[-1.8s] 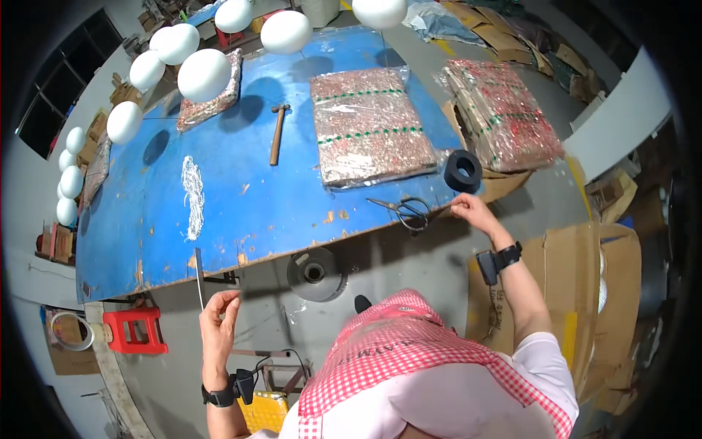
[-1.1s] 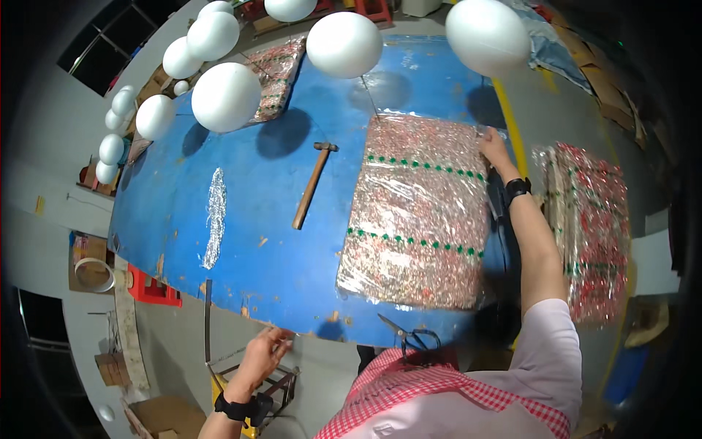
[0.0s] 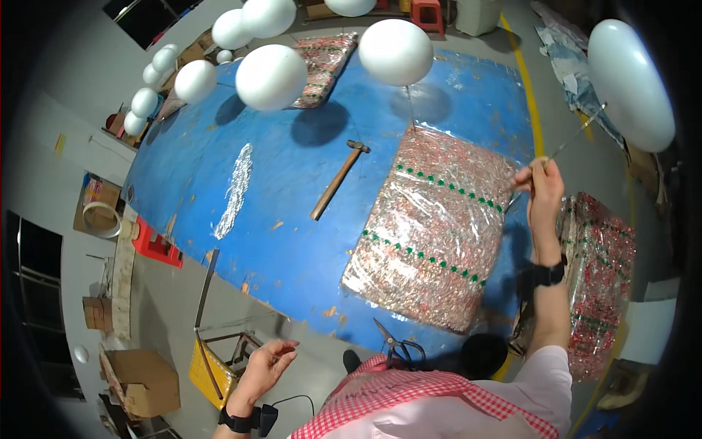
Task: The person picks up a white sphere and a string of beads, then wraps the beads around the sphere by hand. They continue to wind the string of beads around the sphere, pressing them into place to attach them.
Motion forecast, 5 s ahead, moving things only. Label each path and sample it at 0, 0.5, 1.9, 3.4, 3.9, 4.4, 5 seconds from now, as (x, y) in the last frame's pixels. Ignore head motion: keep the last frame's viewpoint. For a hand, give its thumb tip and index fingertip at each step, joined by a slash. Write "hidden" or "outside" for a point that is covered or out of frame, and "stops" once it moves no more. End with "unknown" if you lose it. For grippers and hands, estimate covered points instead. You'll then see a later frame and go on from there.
white foam sphere on a thin metal rod: (632, 86) (441, 436) outside outside outside outside outside
brown hinged metal tube arm: (209, 367) (195, 379) (202, 359) (214, 365) stops
left hand: (293, 357)/(293, 348) (197, 416)/(193, 409) (231, 391)/(234, 390) (229, 400)/(234, 396) (218, 392)/(218, 384) (196, 334)/(196, 328) (200, 334)/(201, 335)
right hand: (533, 164)/(527, 165) (393, 355)/(401, 336) (242, 418)/(244, 416) (230, 404)/(230, 402) (227, 396)/(228, 388) (230, 396)/(236, 384) (228, 397)/(236, 385)

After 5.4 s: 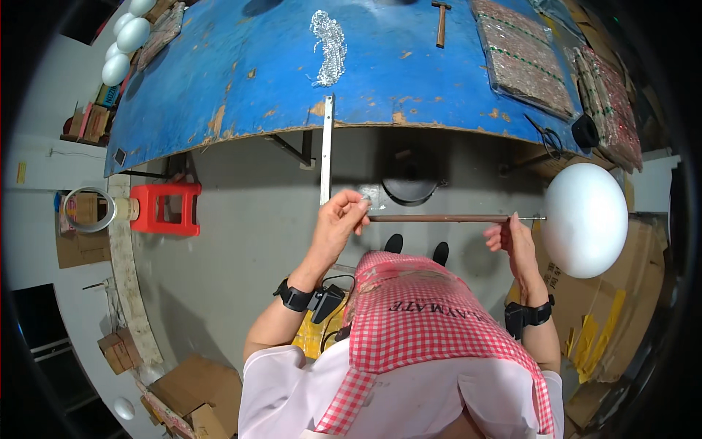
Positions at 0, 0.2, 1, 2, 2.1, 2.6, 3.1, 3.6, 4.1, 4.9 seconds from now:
string of shiny silver beads: (367, 201) (402, 186) (462, 229) (531, 348) (531, 353) (515, 332) (498, 316) (521, 259) (525, 243) (541, 238)
left hand: (362, 202)/(365, 204) (395, 190)/(402, 189) (442, 212)/(443, 213) (518, 345)/(520, 343) (528, 352)/(531, 348) (491, 321)/(486, 314) (500, 286)/(490, 285) (521, 246)/(522, 248) (528, 229)/(529, 229) (544, 220)/(541, 211)
right hand: (517, 213)/(496, 216) (501, 251)/(496, 265) (468, 245)/(466, 249) (539, 359)/(536, 351) (536, 360)/(533, 352) (533, 354)/(533, 347) (512, 342)/(517, 329) (523, 274)/(521, 273) (518, 264)/(511, 263) (533, 255)/(532, 259)

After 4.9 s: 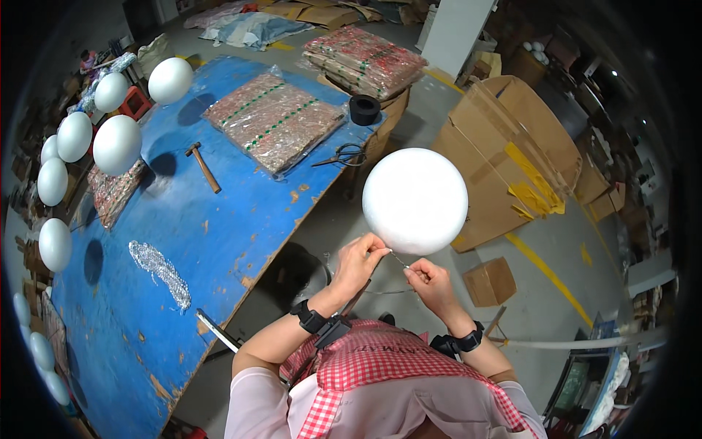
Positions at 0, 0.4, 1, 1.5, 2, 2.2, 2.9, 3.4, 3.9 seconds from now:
white foam sphere on a thin metal rod: (415, 201) (414, 201) (418, 203) (416, 203) (422, 202) (433, 188) (529, 121) (529, 235) (525, 239)
string of shiny silver beads: (399, 260) (401, 258) (397, 256) (396, 266) (403, 256) (414, 245) (520, 174) (517, 261) (510, 272)
left hand: (385, 252)/(378, 249) (385, 250)/(377, 247) (383, 246)/(383, 251) (386, 248)/(385, 253) (392, 250)/(388, 251) (404, 239)/(399, 239) (508, 163)/(505, 166) (510, 251)/(507, 255) (505, 262)/(499, 263)
right hand: (407, 274)/(411, 275) (411, 272)/(414, 272) (407, 268)/(409, 271) (401, 279)/(404, 280) (412, 266)/(414, 266) (421, 256)/(423, 255) (528, 190)/(527, 187) (525, 268)/(525, 272) (514, 278)/(516, 282)

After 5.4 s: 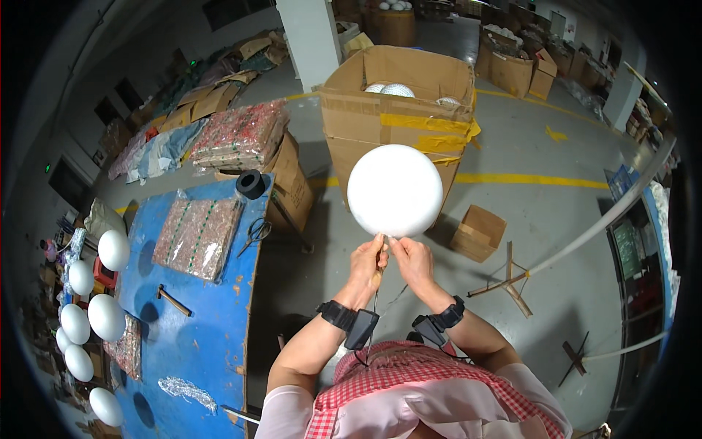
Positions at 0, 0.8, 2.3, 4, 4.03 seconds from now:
white foam sphere on a thin metal rod: (395, 191) (377, 182) (377, 196) stops
right hand: (393, 241)/(399, 256) (385, 238)/(399, 250) (383, 248)/(387, 246) stops

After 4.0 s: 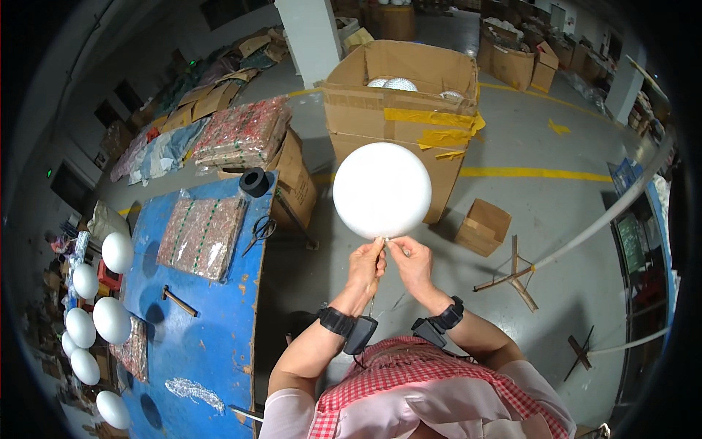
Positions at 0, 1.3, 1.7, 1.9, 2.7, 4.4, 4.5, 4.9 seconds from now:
left hand: (380, 239)/(381, 249) (381, 242)/(381, 253) (379, 237)/(379, 248) (374, 237)/(373, 249) (379, 243)/(380, 256) (381, 251)/(377, 265) stops
right hand: (390, 243)/(391, 244) (392, 247)/(395, 246) (391, 244)/(400, 252) (393, 250)/(401, 250) (394, 246)/(404, 248) (402, 264)/(395, 257) (402, 263)/(395, 257) (392, 253)/(397, 254)

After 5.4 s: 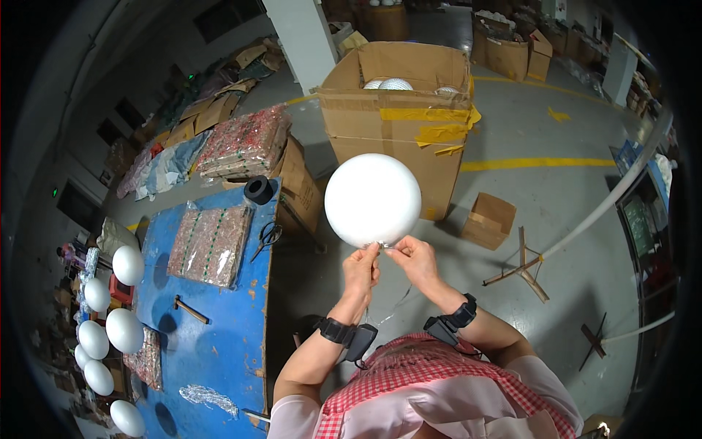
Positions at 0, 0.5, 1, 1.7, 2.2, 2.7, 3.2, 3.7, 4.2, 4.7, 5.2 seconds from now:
white foam sphere on a thin metal rod: (372, 201) (373, 205) (372, 206) (378, 203) (362, 200) (369, 206) (361, 216) (365, 217) (364, 225) (356, 228) (359, 229)
string of shiny silver beads: (383, 246) (383, 247) (385, 249) (379, 246) (380, 246) (383, 250) (378, 255) (377, 257) (376, 265) stops
left hand: (375, 243)/(375, 257) (365, 244)/(372, 256) (374, 247)/(374, 261) (366, 244)/(373, 257) (358, 241)/(364, 255) (368, 245)/(372, 258) (366, 252)/(370, 266) (357, 256)/(372, 269) (364, 264)/(377, 275) (358, 266)/(366, 277) (362, 267)/(366, 278)
right hand: (391, 251)/(399, 256) (399, 250)/(401, 256) (399, 260)/(404, 262) (390, 251)/(397, 254) (388, 255)/(394, 260) (395, 251)/(400, 256) (394, 253)/(391, 261) (389, 257)/(394, 255) (382, 262)/(389, 260) (380, 268)/(386, 272) (387, 272)/(391, 270)

